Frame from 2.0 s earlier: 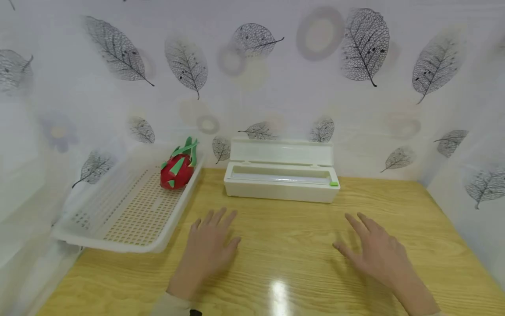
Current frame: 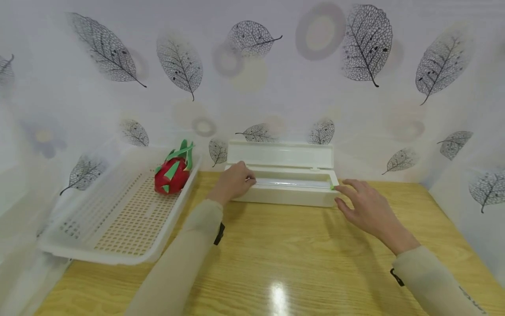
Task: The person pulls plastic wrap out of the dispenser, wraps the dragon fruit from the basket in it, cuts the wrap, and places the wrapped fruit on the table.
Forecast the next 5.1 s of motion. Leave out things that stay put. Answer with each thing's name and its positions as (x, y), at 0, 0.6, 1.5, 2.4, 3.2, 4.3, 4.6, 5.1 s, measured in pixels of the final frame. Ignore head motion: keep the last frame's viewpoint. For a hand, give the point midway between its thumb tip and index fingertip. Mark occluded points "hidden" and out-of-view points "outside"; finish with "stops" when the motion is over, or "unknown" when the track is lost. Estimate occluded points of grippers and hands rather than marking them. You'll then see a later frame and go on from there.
left hand: (255, 182) (256, 178) (251, 178) (251, 172) (251, 171) (248, 175) (245, 174) (244, 171)
right hand: (336, 196) (335, 197) (336, 200) (300, 178) (308, 175) (315, 177) (316, 177) (315, 172)

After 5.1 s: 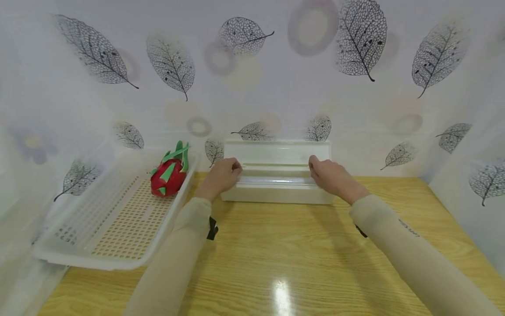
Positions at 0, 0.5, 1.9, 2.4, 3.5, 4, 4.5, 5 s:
right hand: (312, 170) (314, 170) (326, 173) stops

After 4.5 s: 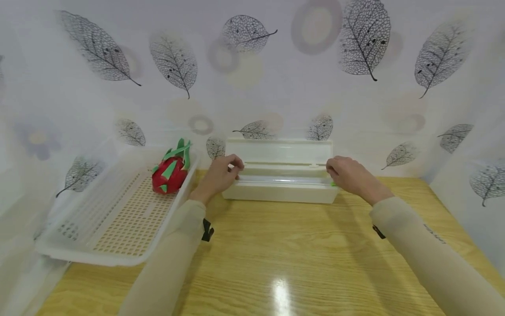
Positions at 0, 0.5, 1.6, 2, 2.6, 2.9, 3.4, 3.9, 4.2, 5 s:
left hand: (241, 168) (244, 171) (243, 172) (240, 170) (244, 174) (245, 178) (243, 169) (239, 169) (237, 168) (235, 165)

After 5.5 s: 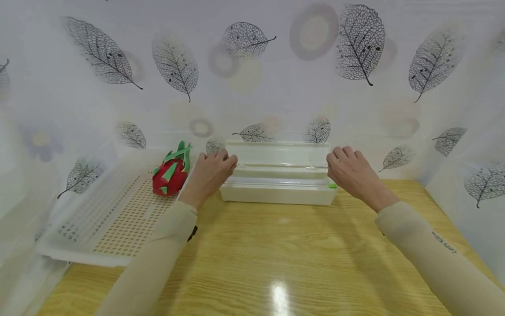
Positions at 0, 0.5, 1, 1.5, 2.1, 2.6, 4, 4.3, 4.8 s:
clear plastic wrap: (280, 173) (280, 172) (280, 171) (280, 169) (280, 167) (280, 165) (280, 163) stops
left hand: (233, 165) (233, 162) (232, 159) (233, 154) (232, 151) (232, 148) (231, 146) stops
right hand: (333, 165) (333, 163) (333, 158) (335, 155) (336, 152) (336, 148) (335, 140) stops

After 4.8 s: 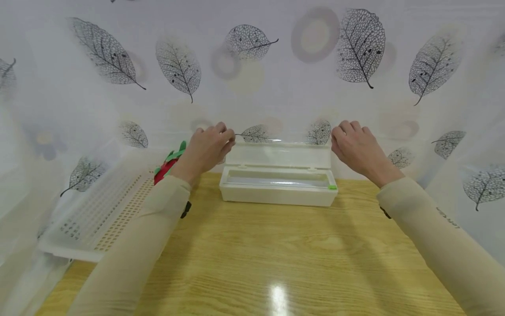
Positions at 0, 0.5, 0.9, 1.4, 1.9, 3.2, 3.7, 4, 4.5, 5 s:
left hand: (232, 143) (233, 140) (233, 138) (232, 137) (231, 136) (230, 132) (230, 131) (230, 129) (230, 126) (229, 123)
right hand: (337, 138) (339, 136) (339, 135) (340, 133) (340, 132) (342, 130) (343, 128) (344, 126) (345, 123) (346, 121)

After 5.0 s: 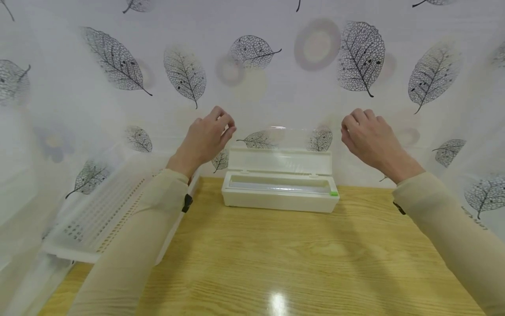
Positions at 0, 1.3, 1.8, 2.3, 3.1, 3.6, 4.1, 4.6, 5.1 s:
clear plastic wrap: (285, 157) (285, 153) (285, 150) (285, 148) (285, 145) stops
left hand: (233, 128) (232, 119) (232, 114) (231, 110) (228, 103) (227, 98) (225, 95) stops
right hand: (347, 128) (350, 119) (353, 115) (355, 111) (355, 103) (356, 98) (358, 94) (359, 93) (350, 107)

